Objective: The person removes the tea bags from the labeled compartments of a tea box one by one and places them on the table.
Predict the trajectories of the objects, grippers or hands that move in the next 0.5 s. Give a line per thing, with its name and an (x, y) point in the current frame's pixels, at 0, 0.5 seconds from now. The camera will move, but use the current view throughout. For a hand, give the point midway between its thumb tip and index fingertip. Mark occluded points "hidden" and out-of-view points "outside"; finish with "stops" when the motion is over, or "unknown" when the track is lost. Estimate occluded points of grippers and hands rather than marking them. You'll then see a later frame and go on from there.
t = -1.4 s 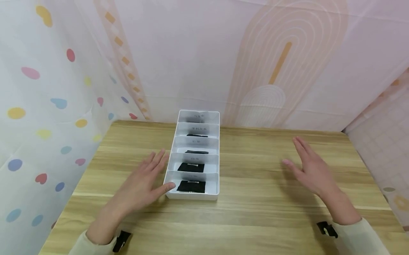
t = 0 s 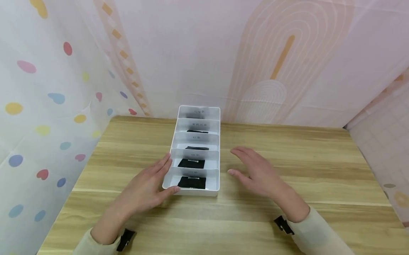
right hand: (220, 160) (197, 175)

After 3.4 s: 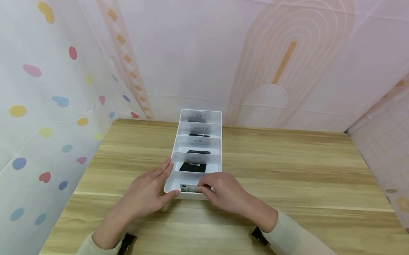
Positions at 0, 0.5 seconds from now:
white and black tea bag packet: (193, 188) (200, 183)
right hand: (189, 188) (196, 176)

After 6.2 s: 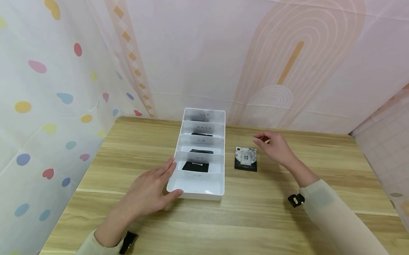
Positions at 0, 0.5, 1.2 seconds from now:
right hand: (244, 139) (235, 142) (211, 160)

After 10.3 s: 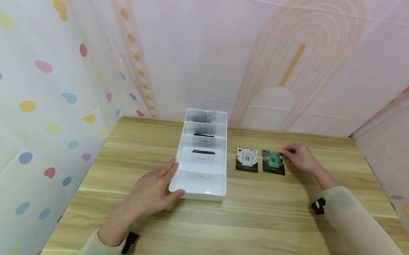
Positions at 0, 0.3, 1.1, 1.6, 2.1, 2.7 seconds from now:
right hand: (271, 151) (274, 148) (271, 142) (261, 142) (246, 145) (222, 148)

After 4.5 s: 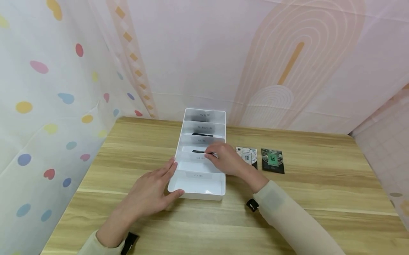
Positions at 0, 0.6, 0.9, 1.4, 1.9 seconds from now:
right hand: (195, 156) (195, 155) (196, 155) (198, 152) (202, 145)

